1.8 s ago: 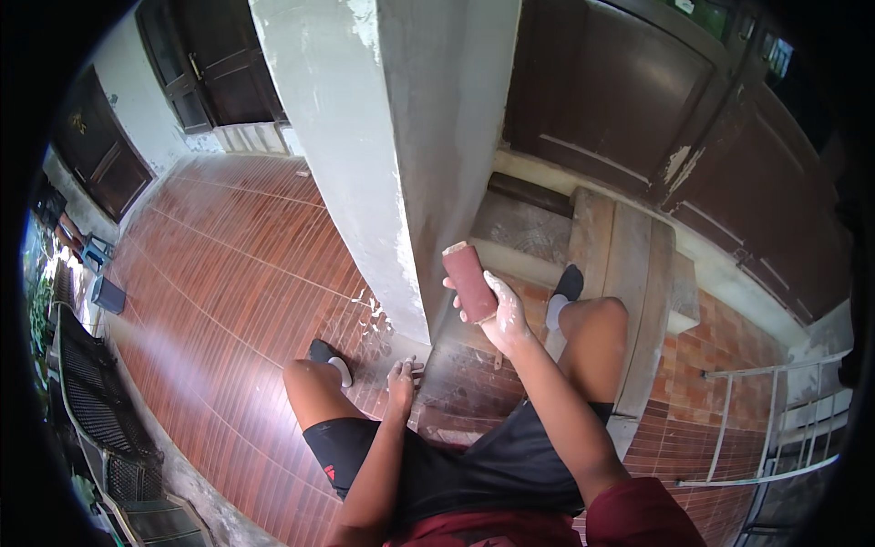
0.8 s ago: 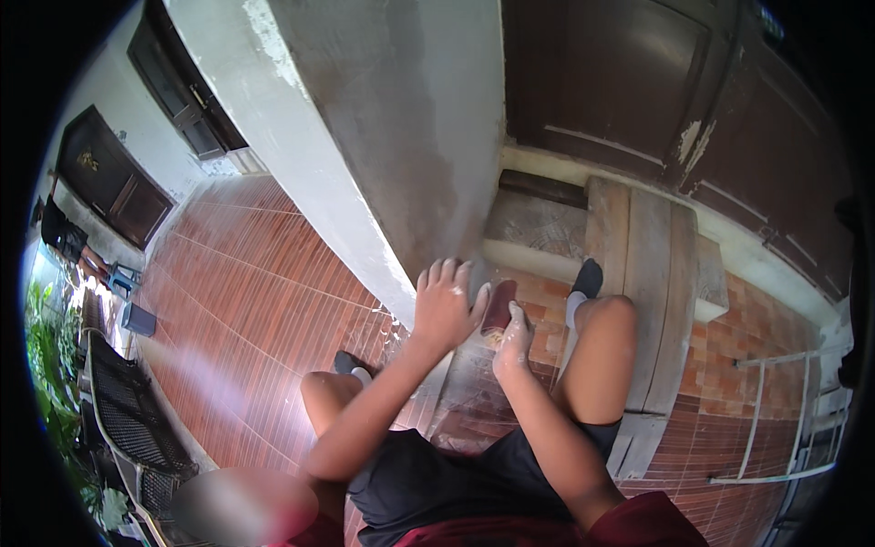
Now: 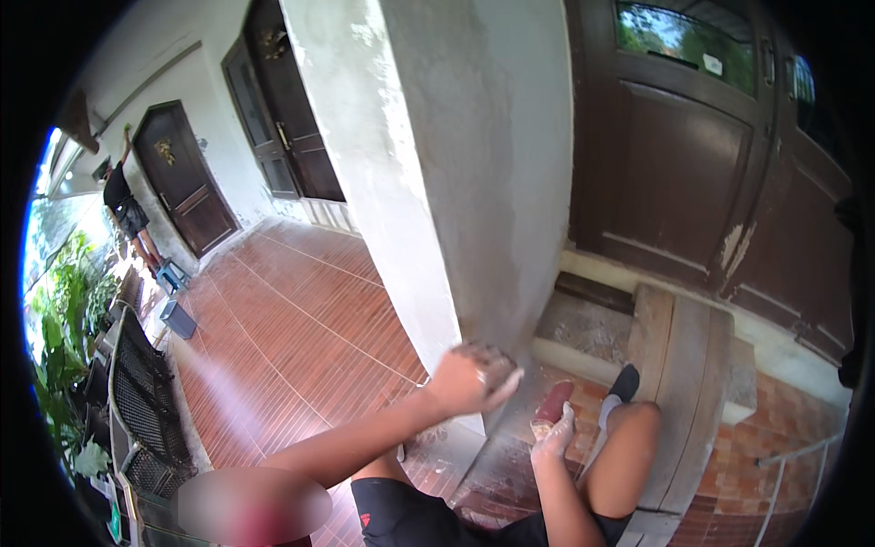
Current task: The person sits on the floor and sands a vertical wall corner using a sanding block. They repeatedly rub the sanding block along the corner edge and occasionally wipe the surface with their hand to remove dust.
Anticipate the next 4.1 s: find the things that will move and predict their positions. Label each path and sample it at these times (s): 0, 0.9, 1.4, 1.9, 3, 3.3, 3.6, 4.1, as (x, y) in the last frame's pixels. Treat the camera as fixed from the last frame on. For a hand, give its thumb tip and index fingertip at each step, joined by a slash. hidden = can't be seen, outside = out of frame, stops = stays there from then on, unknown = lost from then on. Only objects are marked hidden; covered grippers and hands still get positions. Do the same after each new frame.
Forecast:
reddish-brown sanding block: (552, 405) (561, 391) (548, 394) (525, 410) (563, 412) (559, 407) (554, 412) (618, 401)
dusty red plastic stool: (479, 518) (479, 518) (479, 518) (479, 518) (483, 521) (483, 519) (483, 520) (498, 516)
left hand: (513, 381)/(503, 371) (381, 197)/(346, 190) (416, 202)/(349, 174) (431, 208)/(354, 175) (512, 511)/(506, 508) (519, 511)/(505, 510) (521, 522)/(501, 523) (512, 529)/(494, 532)
right hand: (565, 403)/(557, 399) (579, 390)/(571, 381) (566, 391)/(557, 389) (541, 401)/(532, 401) (571, 399)/(576, 399) (568, 397)/(568, 396) (564, 401)/(560, 398) (631, 396)/(619, 391)

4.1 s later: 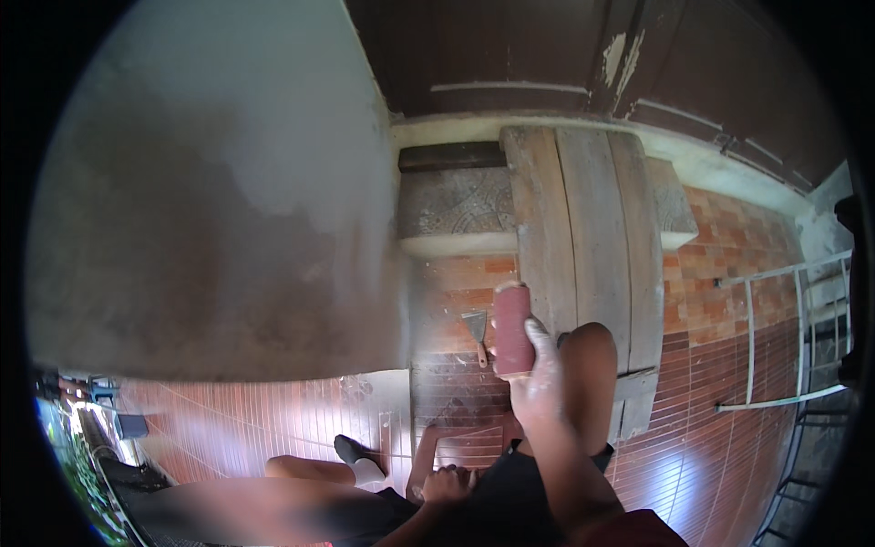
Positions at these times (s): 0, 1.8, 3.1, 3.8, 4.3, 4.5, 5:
reddish-brown sanding block: (513, 331) outside (323, 529) outside outside outside (320, 521)
dusty red plastic stool: (451, 472) outside (176, 480) (269, 479) (264, 493) (275, 494) (287, 481)
left hand: (476, 472)/(462, 477) outside (141, 443)/(165, 446) (264, 446)/(268, 451) (284, 495)/(289, 471) (297, 480)/(299, 465) (296, 474)/(299, 464)
right hand: (528, 321)/(510, 310) outside (317, 535)/(340, 523) outside outside outside (322, 525)/(343, 524)

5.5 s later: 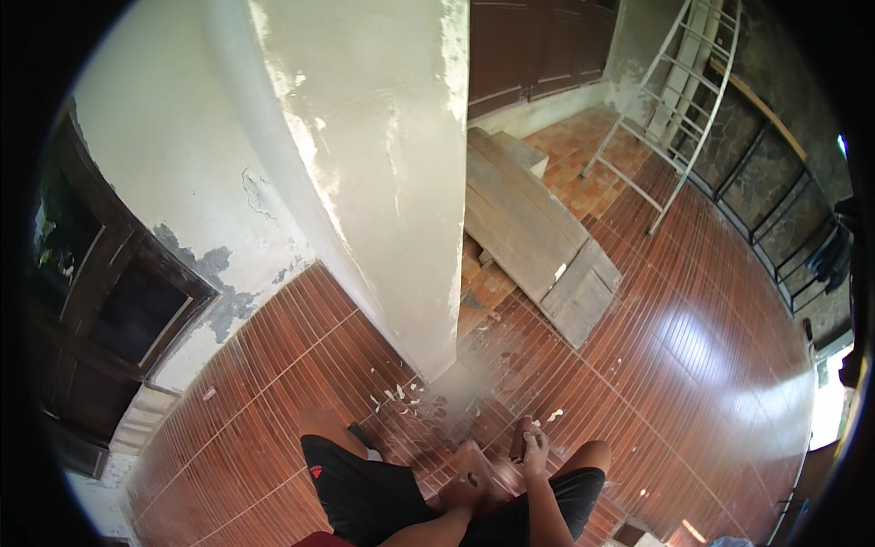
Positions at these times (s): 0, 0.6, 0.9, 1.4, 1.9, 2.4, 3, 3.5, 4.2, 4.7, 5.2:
reddish-brown sanding block: (521, 439) (526, 458) (496, 460) (477, 471) (350, 459) (207, 414) (446, 314) (421, 325) (412, 320) (451, 297) (413, 318)
dusty red plastic stool: (476, 484) (432, 497) (408, 493) (435, 476) (383, 465) stops
left hand: (480, 476)/(468, 478) (436, 487)/(421, 487) (422, 481)/(408, 476) (449, 450)/(448, 448) (341, 438)/(356, 408) (171, 386)/(201, 330) (233, 370)/(240, 361) (324, 271)/(256, 217) (372, 210)/(295, 173) (380, 214)/(313, 178) (377, 219)/(320, 175)
right hand: (524, 433)/(530, 425) (537, 451)/(536, 447) (508, 457)/(508, 450) (481, 464)/(493, 456) (340, 471)/(348, 438) (214, 442)/(216, 390) (442, 314)/(462, 308) (425, 319)/(444, 314) (417, 310)/(443, 302) (436, 300)/(458, 294) (421, 307)/(448, 300)

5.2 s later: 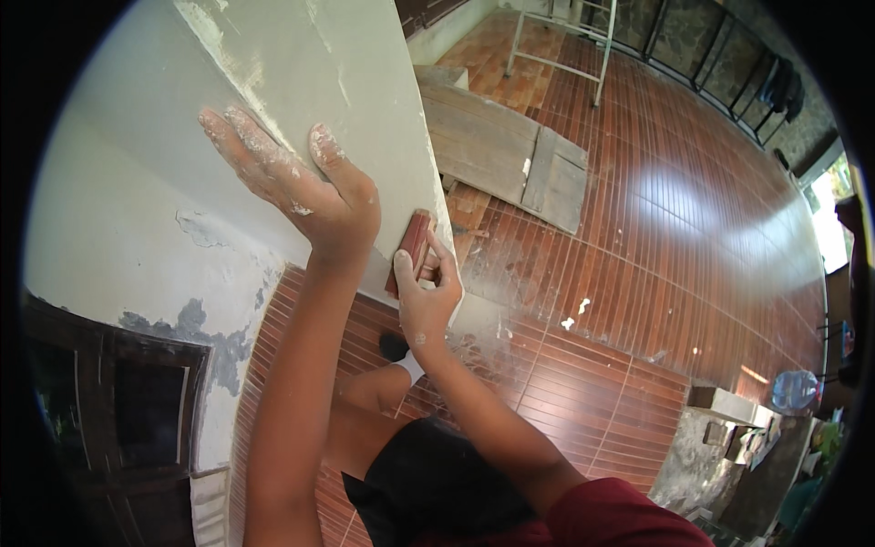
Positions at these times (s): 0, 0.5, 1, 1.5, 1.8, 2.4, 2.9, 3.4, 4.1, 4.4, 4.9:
reddish-brown sanding block: (409, 253) (433, 222) (438, 222) (435, 221) (438, 220) (428, 245) (441, 228) (445, 223) (421, 270) (441, 243) (429, 257)
left hand: (322, 129)/(235, 104) (329, 125)/(236, 103) (326, 125)/(241, 104) (327, 124)/(239, 105) (326, 122)/(240, 106) (321, 128)/(239, 104) (328, 130)/(246, 104) (325, 129)/(245, 109) (325, 127)/(251, 106) stops
right hand: (412, 236)/(437, 218) (426, 223)/(443, 211) (433, 221)/(448, 208) (423, 231)/(441, 213) (428, 231)/(446, 213) (430, 236)/(449, 221) (437, 225)/(453, 216) (440, 218)/(453, 209) (422, 258)/(437, 249) (438, 236)/(453, 232) (427, 255)/(442, 246)

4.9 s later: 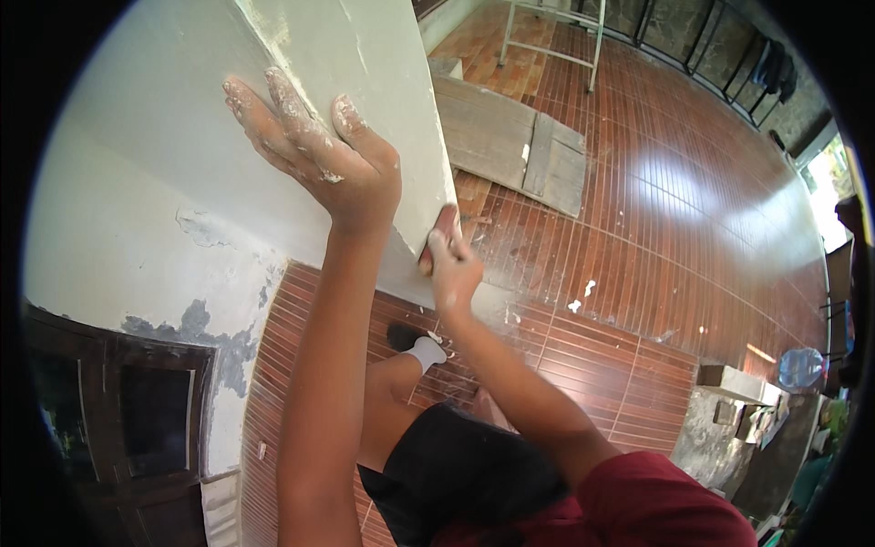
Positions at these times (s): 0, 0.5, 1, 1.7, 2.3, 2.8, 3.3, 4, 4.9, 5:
reddish-brown sanding block: (437, 239) (425, 245) (436, 206) (429, 227) (447, 223) (436, 260) (448, 235) (442, 248) (452, 247) (442, 264)
left hand: (343, 97)/(273, 73) (345, 100)/(278, 69) (343, 99)/(275, 73) (351, 109)/(294, 75) (350, 111)/(292, 76) (341, 118)/(281, 82) stops
right hand: (436, 236)/(450, 228) (431, 228)/(454, 213) (433, 197)/(453, 189) (426, 209)/(463, 202) (442, 223)/(474, 218) (435, 241)/(458, 239) (444, 229)/(468, 230) (445, 234)/(463, 239) (449, 246)/(459, 260) (442, 251)/(455, 263)

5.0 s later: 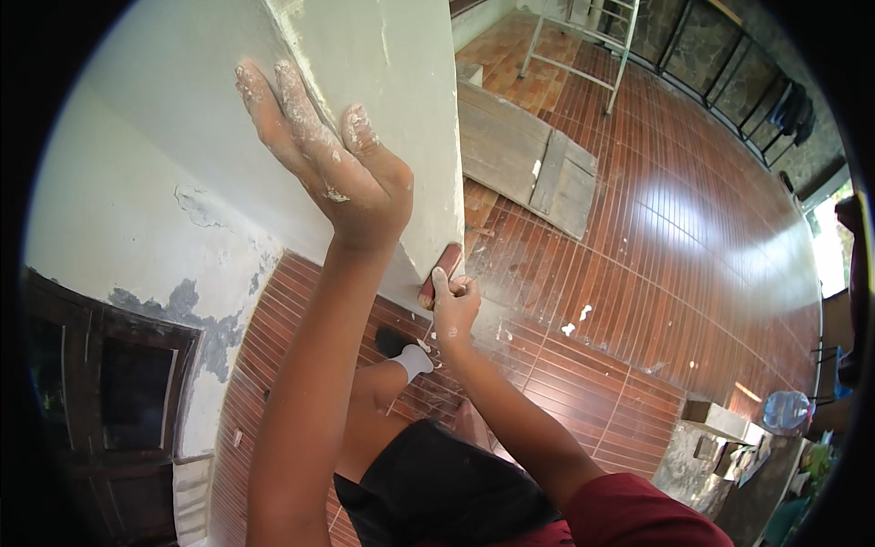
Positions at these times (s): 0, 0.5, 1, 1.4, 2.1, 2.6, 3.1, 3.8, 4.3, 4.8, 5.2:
reddish-brown sanding block: (440, 275) (451, 264) (454, 259) (455, 259) (453, 265) (441, 281) (454, 267) (448, 274) (462, 252) (452, 267) (454, 268)
left hand: (355, 109)/(284, 63) (350, 106)/(281, 66) (355, 120)/(287, 70) (352, 125)/(288, 77) (357, 122)/(276, 80) (352, 125)/(283, 77) (357, 124)/(292, 79) (328, 239)/(309, 223) (518, 440)/(533, 438) outside outside
right hand: (442, 262)/(453, 275) (447, 261)/(459, 271) (450, 257)/(460, 274) (451, 255)/(459, 271) (449, 267)/(458, 282) (445, 266)/(455, 279) (450, 266)/(459, 280) (447, 268)/(455, 281) (459, 251)/(468, 265) (450, 258)/(463, 269) (450, 263)/(464, 272)

